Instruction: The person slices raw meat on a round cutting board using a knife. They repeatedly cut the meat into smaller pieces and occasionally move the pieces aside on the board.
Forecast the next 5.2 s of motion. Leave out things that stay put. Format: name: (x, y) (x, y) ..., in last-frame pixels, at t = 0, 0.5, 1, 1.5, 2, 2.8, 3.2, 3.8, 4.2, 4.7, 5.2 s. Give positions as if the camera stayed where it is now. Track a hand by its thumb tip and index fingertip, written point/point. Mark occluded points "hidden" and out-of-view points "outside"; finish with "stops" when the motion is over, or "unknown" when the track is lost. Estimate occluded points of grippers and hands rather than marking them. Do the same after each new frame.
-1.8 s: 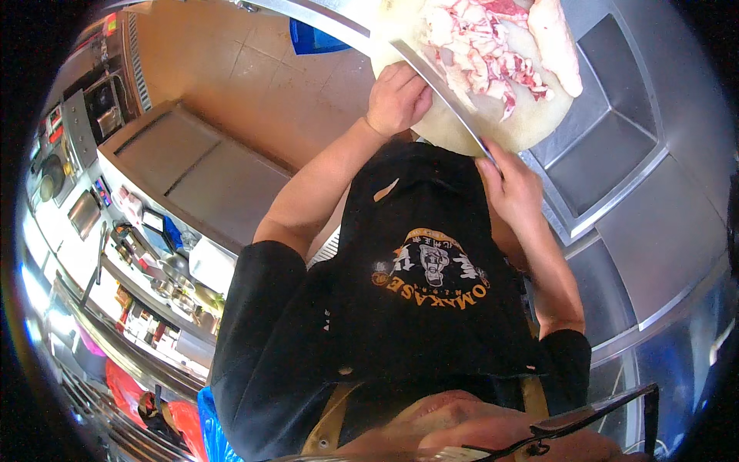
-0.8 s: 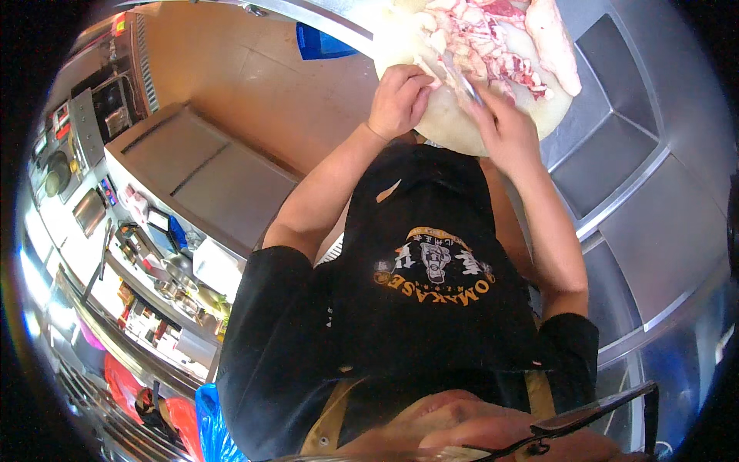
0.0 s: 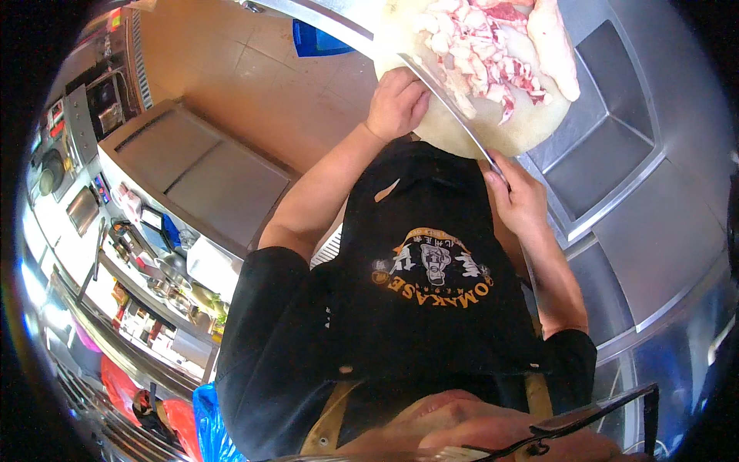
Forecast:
steel cleaver: (448, 104) (441, 78) (425, 36) (410, 41) (433, 82) (423, 46) (419, 68) (407, 49) (422, 80) (427, 86) (436, 101)
right hand: (488, 173)/(490, 150) (471, 126)/(472, 105) (449, 79)/(450, 59) (439, 84)/(439, 67) (461, 131)/(464, 113) (450, 87)/(450, 68) (454, 118)/(454, 100) (437, 95)/(441, 73) (459, 135)/(460, 115) (464, 143)/(466, 123) (471, 155)/(473, 135)

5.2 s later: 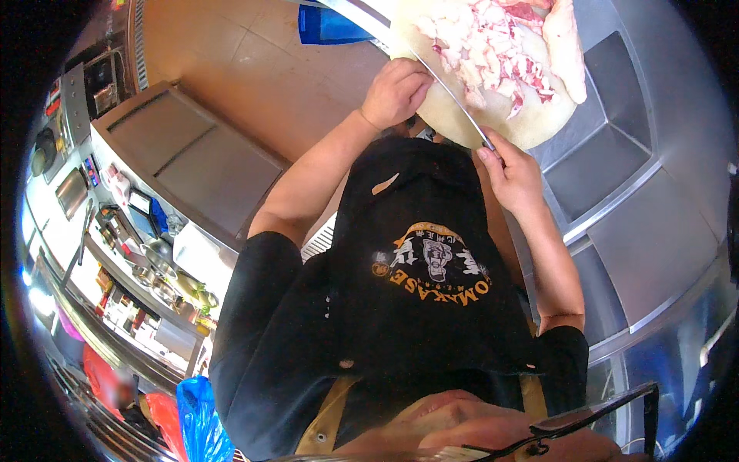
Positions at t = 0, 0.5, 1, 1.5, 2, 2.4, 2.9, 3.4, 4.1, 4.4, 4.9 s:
steel cleaver: (446, 91) (484, 36) (517, 106) (551, 138) (540, 128) (485, 92) (448, 51) (519, 77) (483, 84) (467, 81) outside
small pale piece of fatty meat: (428, 74) (423, 60) (423, 60) (423, 60) hidden hidden hidden hidden hidden hidden hidden
large pile of meat slices: (490, 53) (490, 53) (490, 53) (492, 56) (472, 41) (481, 49) outside outside stops
left hand: (426, 86)/(430, 79) (393, 26)/(391, 17) (389, 15)/outside (495, 19)/outside (438, 34)/(420, 1) (473, 62)/(474, 20) (483, 19)/outside outside (456, 55)/(464, 39) (461, 58)/(469, 20) outside
right hand: (479, 147)/(480, 128) (500, 110)/(509, 90) (507, 158)/(492, 152) (523, 181)/(523, 168) (522, 182)/(517, 168) (462, 142)/(455, 135) (421, 122)/(425, 105) (470, 140)/(487, 125) (461, 157)/(467, 137) (442, 139)/(437, 130) (406, 82)/(414, 59)

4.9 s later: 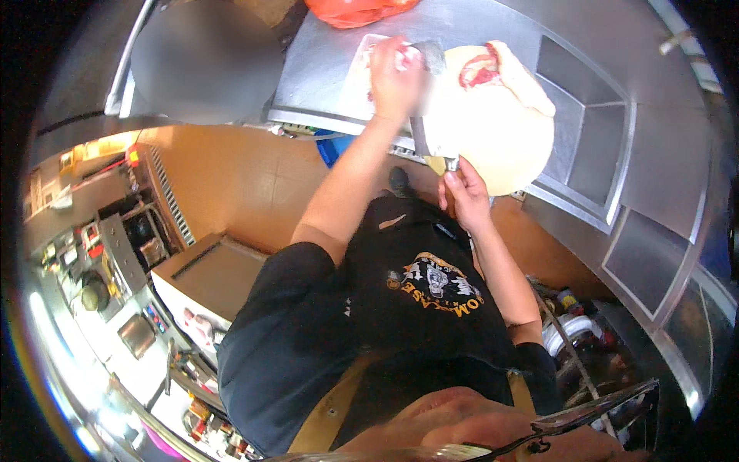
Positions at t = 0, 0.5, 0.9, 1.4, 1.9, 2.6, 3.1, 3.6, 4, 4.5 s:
steel cleaver: (432, 104) (508, 154) (483, 168) (496, 137) (496, 141) (495, 138) (470, 159) (456, 129) (472, 156) (466, 149)
long strip of fatty meat: (473, 68) (474, 60) (451, 78) (467, 140) (461, 140) (462, 134) (463, 131) (454, 130) stops
left hand: (418, 57)/(405, 42) (469, 74)/(454, 64) (435, 75)/(432, 72) (446, 150)/(446, 139) (441, 144)/(447, 133) (448, 148)/(451, 137) (451, 147)/(458, 138) stops
right hand: (447, 172)/(442, 154) (504, 208)/(500, 198) (514, 219)/(510, 204) (521, 192)/(519, 173) (514, 196)/(515, 177) (515, 192)/(516, 174) (494, 219)/(496, 199) (477, 184)/(478, 168) (498, 213)/(498, 196) (489, 206)/(489, 190)

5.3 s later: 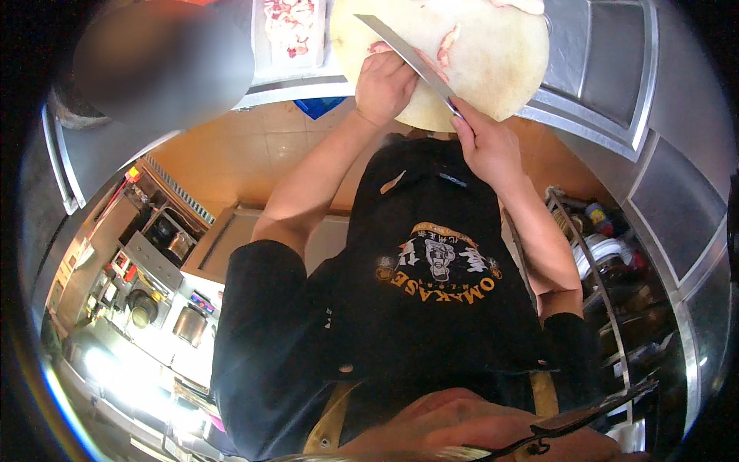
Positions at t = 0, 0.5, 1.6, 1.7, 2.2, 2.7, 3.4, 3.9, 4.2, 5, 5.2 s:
steel cleaver: (405, 54) (424, 36) (438, 84) (431, 76) (414, 28) (402, 40) (403, 44) (402, 10) (430, 82) (421, 73) (380, 15)
small pile of meat slices: (446, 49) (442, 34) (445, 33) (445, 33) (445, 33) (445, 33) (445, 33) (441, 19) (432, 26) stops
left hand: (415, 77)/(419, 65) (415, 72)/(418, 66) (412, 69)/(415, 59) (411, 70)/(412, 61) (411, 69)/(414, 63) (412, 69)/(414, 62) (412, 68)/(413, 64) (410, 68)/(415, 62) (405, 67)/(405, 57) stops
right hand: (459, 128)/(457, 105) (449, 79)/(446, 61) (484, 154)/(482, 133) (478, 146)/(476, 126) (445, 71)/(440, 55) (448, 97)/(444, 83) (456, 111)/(453, 97) (431, 53)/(427, 40) (476, 146)/(475, 125) (463, 130)/(462, 112) (416, 57)/(414, 45)

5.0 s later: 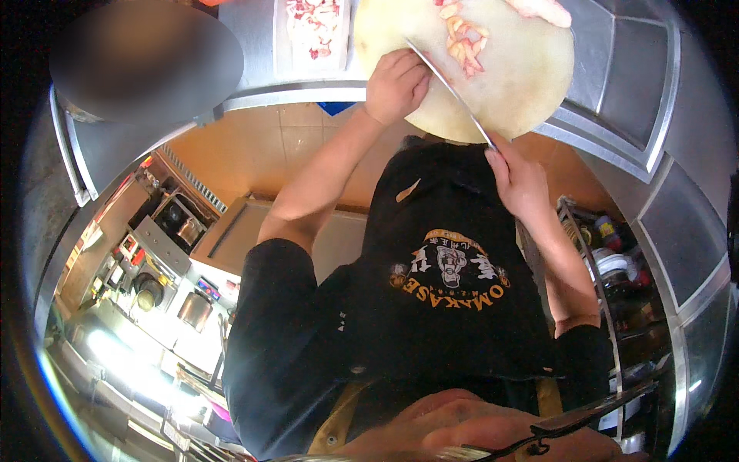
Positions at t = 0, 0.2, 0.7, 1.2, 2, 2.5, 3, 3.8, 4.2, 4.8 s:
steel cleaver: (447, 84) (409, 22) (422, 53) (440, 84) (404, 26) (434, 75) (437, 83) (399, 32) (430, 76) (492, 45)
left hand: (428, 77)/(430, 69) (429, 74)/(433, 67) (423, 73)/(427, 67) (420, 74)/(424, 68) (419, 72)/(425, 68) (418, 75)/(421, 69) (417, 74)/(419, 70) (418, 72)/(420, 68) (415, 75)/(417, 71) (422, 27)/(420, 16)
right hand: (484, 146)/(484, 127) (444, 68)/(441, 55) (470, 112)/(467, 94) (485, 141)/(484, 123) (447, 69)/(444, 57) (476, 130)/(473, 113) (486, 147)/(484, 130) (449, 84)/(449, 70) (481, 137)/(477, 123) (512, 115)/(500, 102)

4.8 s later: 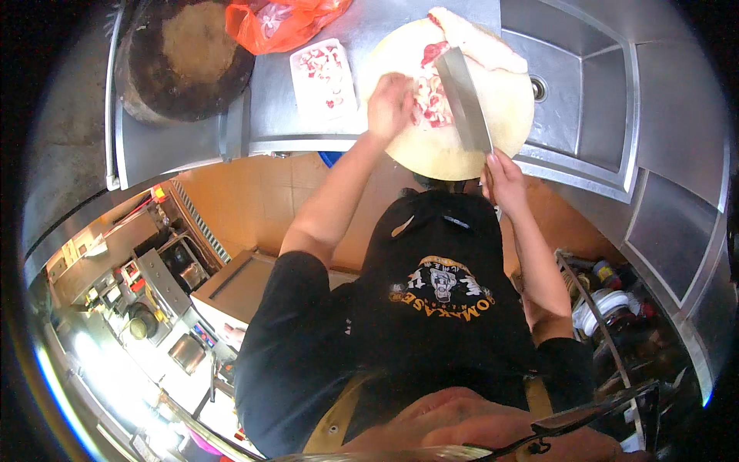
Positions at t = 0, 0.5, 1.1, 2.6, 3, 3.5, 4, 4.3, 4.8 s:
steel cleaver: (464, 99) (423, 145) (440, 94) (394, 70) (420, 125) (422, 130) (422, 100) (429, 133) (426, 89)
red strip of meat: (434, 52) (430, 41) (416, 116) (424, 129) (413, 116) (413, 115) (418, 119) stops
small pile of meat slices: (432, 102) (425, 102) (447, 85) (437, 80) stops
left hand: (410, 90)/(408, 81) (428, 51)/(423, 39) (419, 133)/(410, 121) (419, 128)/(421, 120) (419, 132)/(422, 120) (419, 131)/(420, 122) (416, 130)/(419, 122) (419, 134)/(421, 123) (353, 120)/(343, 106)
right hand: (485, 155)/(475, 147) (467, 187)/(459, 179) (473, 149)/(472, 134) (416, 104)/(419, 94) (453, 178)/(454, 161) (460, 178)/(460, 160) (444, 130)/(441, 116) (469, 183)/(466, 164) (466, 135)/(463, 122)

